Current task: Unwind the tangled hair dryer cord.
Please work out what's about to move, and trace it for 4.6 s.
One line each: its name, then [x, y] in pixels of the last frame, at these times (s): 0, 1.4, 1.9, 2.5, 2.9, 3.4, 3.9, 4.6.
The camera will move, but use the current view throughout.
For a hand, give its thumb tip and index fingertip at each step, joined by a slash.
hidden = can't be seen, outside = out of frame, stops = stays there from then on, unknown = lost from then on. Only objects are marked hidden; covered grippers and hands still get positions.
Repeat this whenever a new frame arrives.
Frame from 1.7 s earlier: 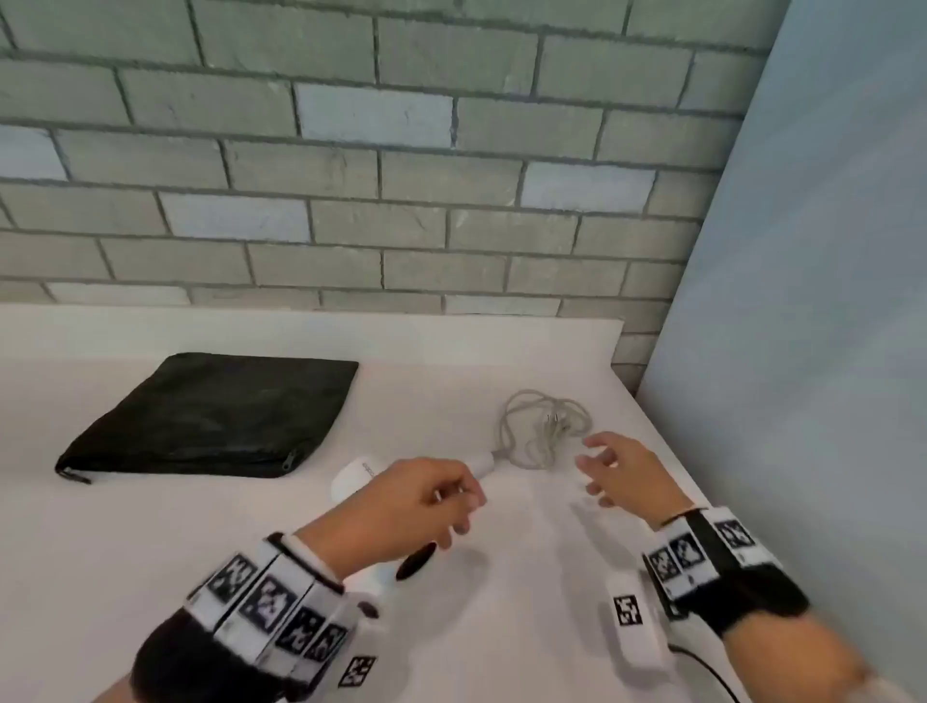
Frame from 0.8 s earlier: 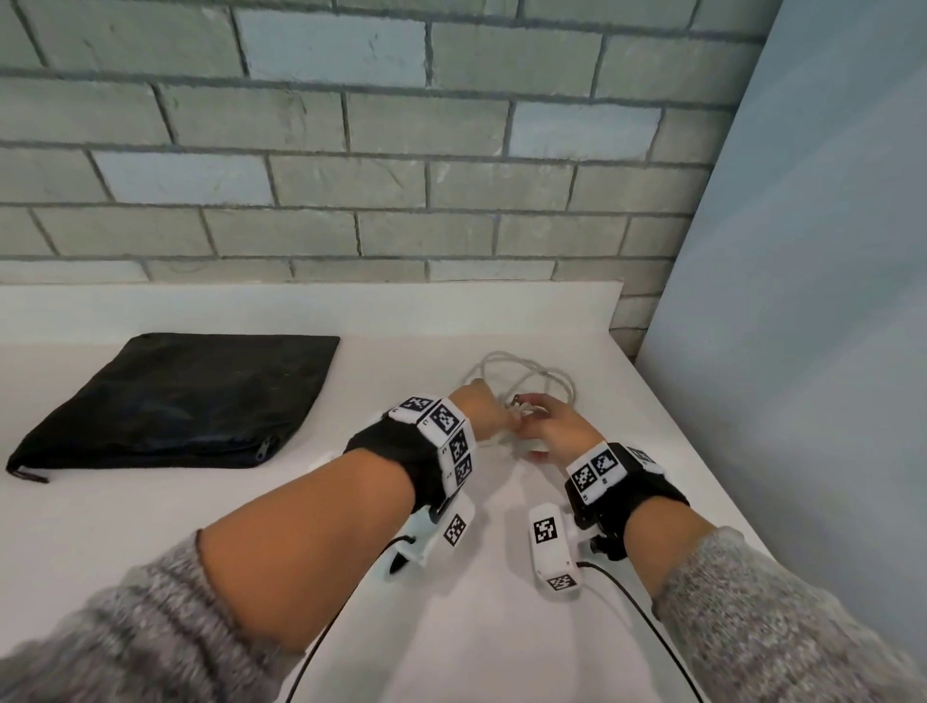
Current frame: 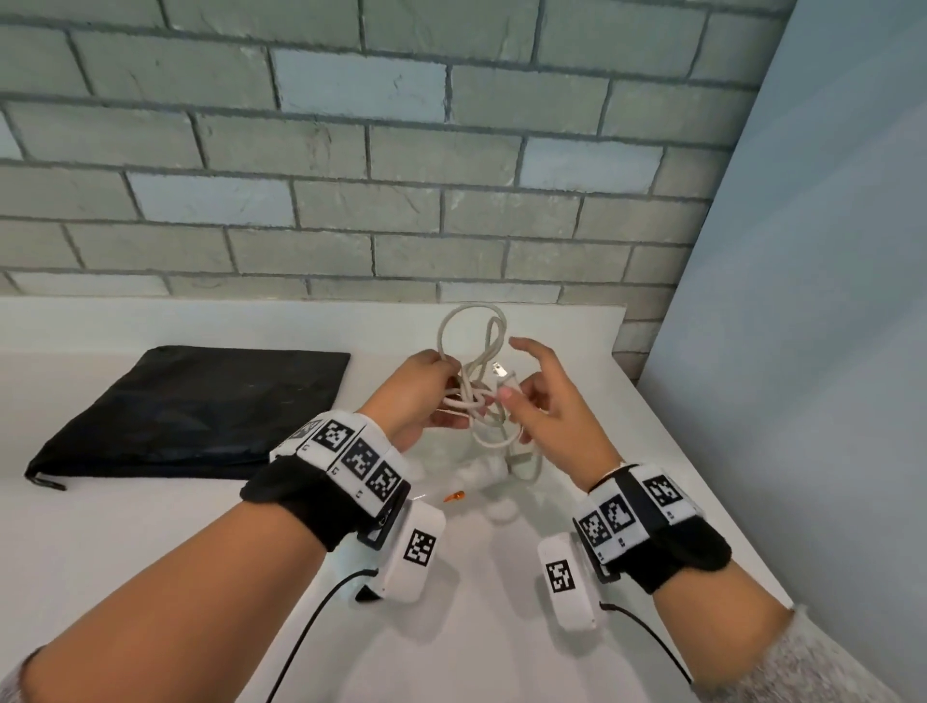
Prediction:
white hair dryer: [442, 500] [377, 514] [377, 525] [384, 532] [387, 531] [395, 530] stops
light grey hair dryer cord: [479, 377] [393, 313] [396, 265] [420, 313] [397, 299] [415, 341] [402, 339] [399, 360]
left hand: [459, 361]/[473, 369] [299, 228]/[329, 251] [374, 187]/[371, 208] [316, 287]/[346, 305] [357, 301]/[391, 279] [391, 308]/[380, 277] [346, 293]/[367, 295] [268, 256]/[248, 297]
right hand: [501, 387]/[508, 339] [540, 330]/[551, 328] [446, 349]/[438, 332] [495, 234]/[472, 213] [538, 145]/[517, 140] [543, 333]/[511, 303] [463, 326]/[465, 337] [445, 433]/[480, 399]

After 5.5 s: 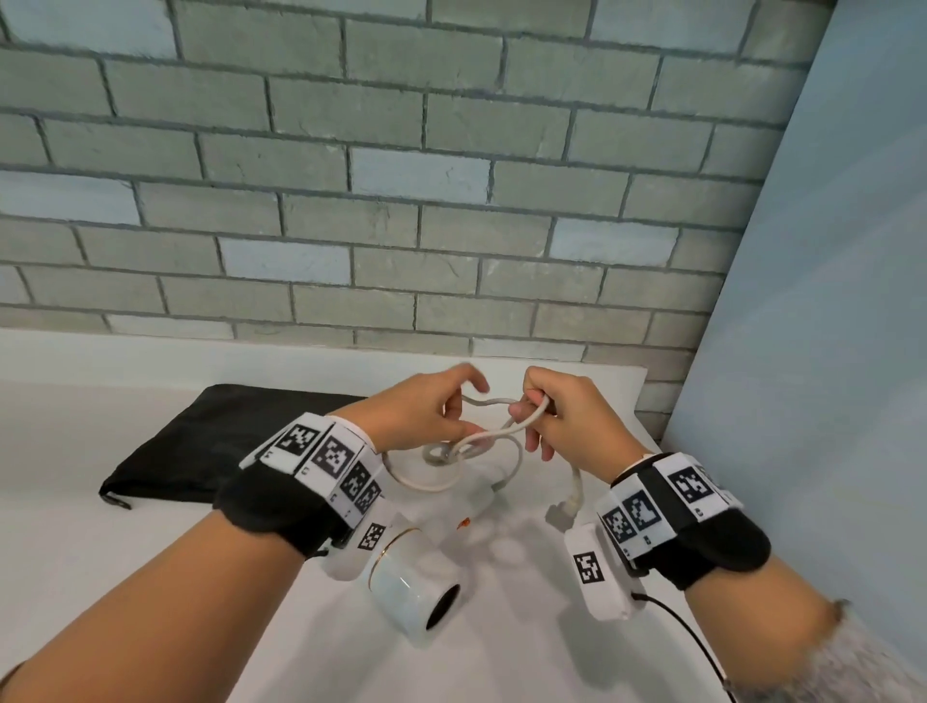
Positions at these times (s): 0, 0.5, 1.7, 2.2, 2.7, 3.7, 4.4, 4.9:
white hair dryer: [429, 557] [430, 559] [428, 557] [419, 555] [421, 566] [428, 573] [428, 573] [449, 565]
light grey hair dryer cord: [478, 438] [479, 440] [516, 371] [505, 354] [472, 373] [496, 413] [524, 396] [541, 415]
left hand: [485, 422]/[491, 391] [401, 310]/[408, 338] [478, 342]/[478, 357] [455, 291]/[464, 313] [339, 251]/[353, 284] [364, 271]/[374, 291] [456, 380]/[453, 393] [515, 386]/[518, 400]
right hand: [515, 402]/[541, 413] [533, 409]/[556, 417] [600, 420]/[561, 362] [530, 346]/[517, 320] [507, 427]/[535, 415] [548, 411]/[549, 395] [608, 351]/[582, 342] [575, 338]/[568, 320]

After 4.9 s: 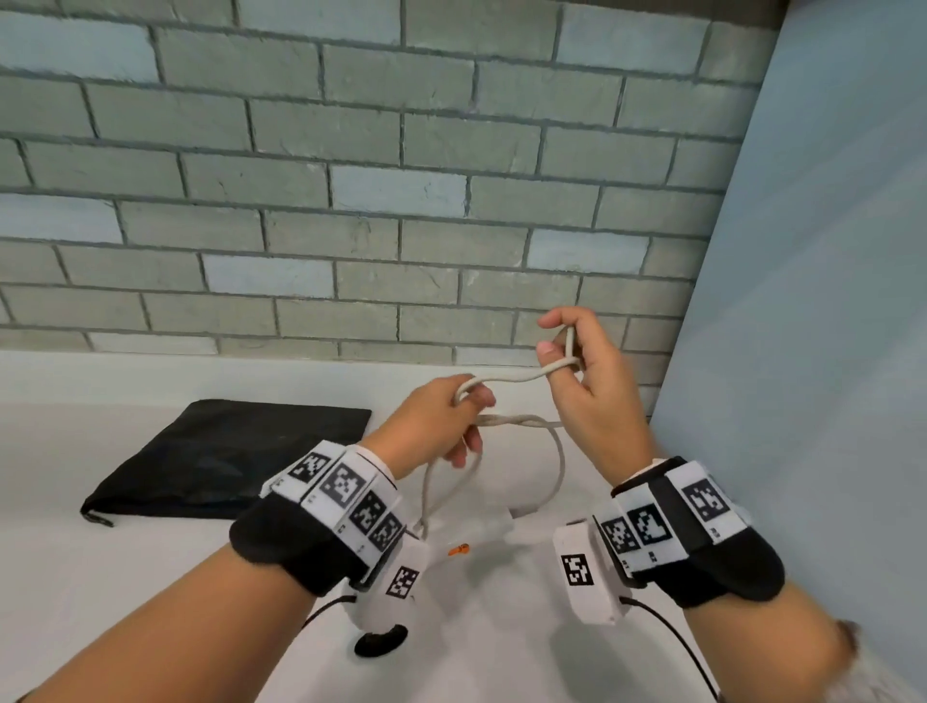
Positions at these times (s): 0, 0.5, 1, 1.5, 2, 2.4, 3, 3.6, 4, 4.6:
white hair dryer: [429, 565] [419, 558] [409, 582] [404, 581] [417, 571] [415, 575] [420, 582] [383, 571] [381, 573] [387, 556]
light grey hair dryer cord: [514, 417] [504, 419] [488, 403] [504, 425] [472, 415] [483, 367] [491, 455] [505, 450] [480, 427] [457, 363]
left hand: [490, 390]/[494, 404] [447, 368]/[473, 381] [447, 377]/[464, 390] [411, 380]/[430, 396] [451, 359]/[469, 363] [431, 377]/[450, 380] [448, 360]/[465, 365] [389, 324]/[420, 316] [418, 300]/[457, 299] [373, 324]/[386, 333]
right hand: [543, 343]/[536, 326] [526, 375]/[530, 385] [558, 319]/[556, 333] [647, 364]/[642, 362] [475, 432]/[459, 418] [604, 253]/[587, 266] [471, 394]/[441, 342] [627, 317]/[617, 334] [501, 402]/[489, 394] [485, 358]/[472, 363]

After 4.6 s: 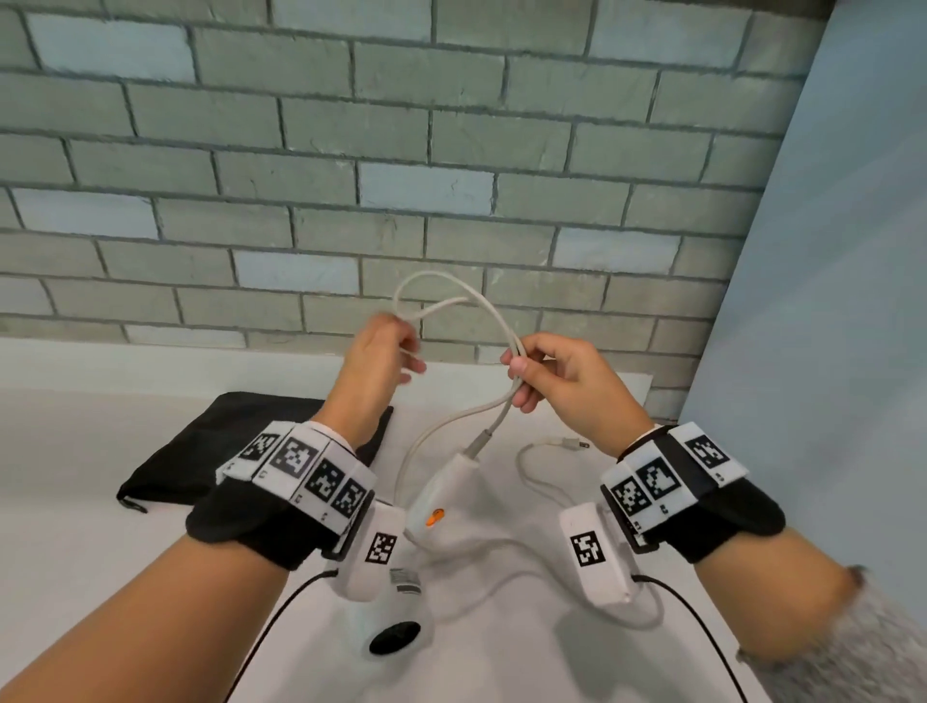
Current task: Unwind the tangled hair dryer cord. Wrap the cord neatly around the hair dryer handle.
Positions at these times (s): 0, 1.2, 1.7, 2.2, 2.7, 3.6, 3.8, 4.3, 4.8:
white hair dryer: [413, 554] [394, 550] [428, 549] [432, 556] [426, 567] [435, 585] [428, 576] [408, 535] [351, 529]
light grey hair dryer cord: [485, 362] [503, 412] [463, 385] [424, 404] [426, 424] [440, 431] [428, 416] [401, 381] [370, 353]
left hand: [402, 322]/[415, 331] [398, 337]/[422, 363] [438, 357]/[476, 334] [411, 337]/[463, 321] [429, 347]/[466, 382] [458, 359]/[517, 347] [445, 352]/[474, 312] [419, 338]/[399, 278] [410, 338]/[414, 293]
right hand: [514, 358]/[500, 363] [578, 456]/[568, 425] [456, 422]/[449, 411] [436, 475]/[409, 450] [454, 471]/[453, 478] [452, 398]/[431, 408] [456, 435]/[440, 433] [461, 496]/[443, 464] [522, 463]/[510, 480]

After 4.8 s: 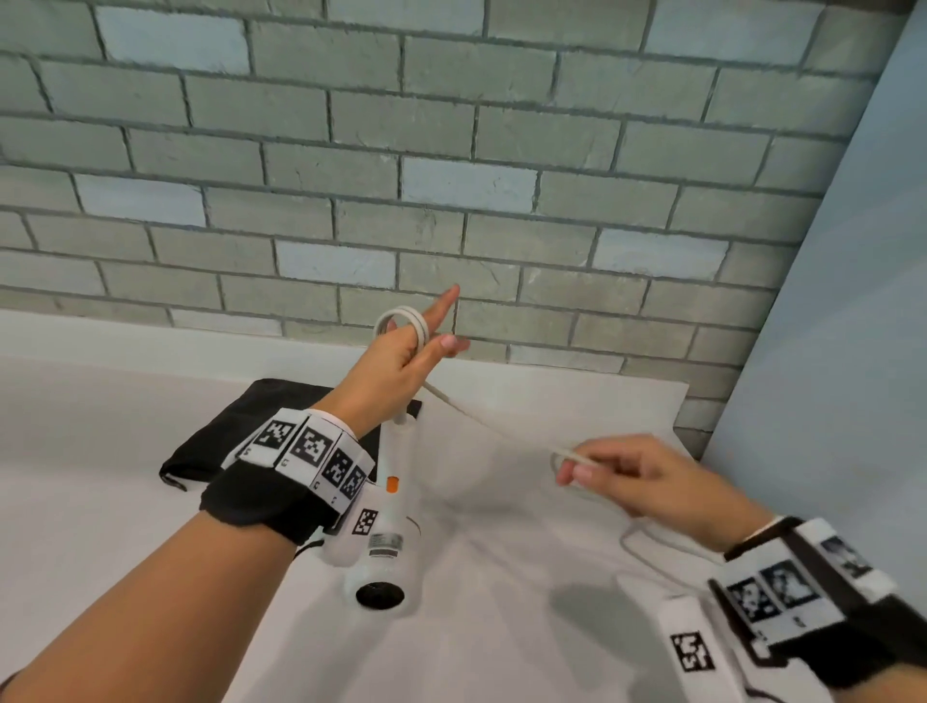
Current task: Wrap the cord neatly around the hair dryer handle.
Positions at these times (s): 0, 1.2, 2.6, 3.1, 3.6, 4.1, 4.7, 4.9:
white hair dryer: [390, 522] [445, 564] [467, 566] [450, 539] [464, 573] [462, 555] [473, 550] [477, 552]
light grey hair dryer cord: [416, 348] [433, 357] [466, 392] [458, 353] [494, 420] [499, 401] [504, 382] [516, 397]
left hand: [455, 335]/[460, 290] [479, 335]/[479, 285] [504, 350]/[530, 333] [497, 348]/[524, 351] [492, 346]/[497, 437] [491, 370]/[500, 391] [490, 349]/[509, 370] [497, 350]/[513, 371]
right hand: [566, 468]/[553, 484] [485, 485]/[481, 465] [482, 461]/[463, 448] [521, 451]/[504, 447] [506, 398]/[491, 418] [550, 381]/[536, 377] [514, 380]/[496, 364] [505, 413]/[499, 374]

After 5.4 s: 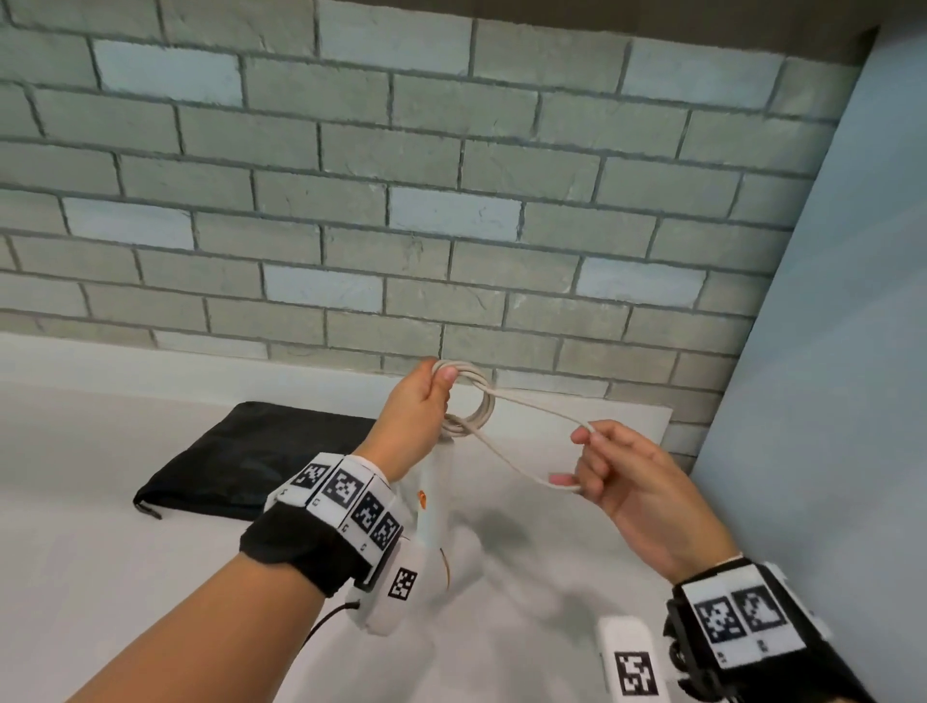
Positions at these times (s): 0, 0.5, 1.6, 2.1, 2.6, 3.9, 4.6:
white hair dryer: [437, 529] [422, 531] [453, 575] [459, 572] [455, 569] [459, 540] [471, 550]
light grey hair dryer cord: [466, 399] [460, 400] [473, 413] [484, 414] [481, 417] [468, 388] [504, 423]
left hand: [451, 360]/[461, 380] [446, 362]/[451, 375] [449, 377]/[463, 398] [465, 377]/[479, 402] [454, 371]/[468, 396] [436, 353]/[451, 375] [484, 377]/[492, 406]
right hand: [595, 434]/[576, 440] [639, 457]/[647, 483] [516, 413]/[498, 407] [496, 417]/[487, 405] [496, 457]/[503, 424] [584, 487]/[564, 495] [504, 438]/[508, 446]

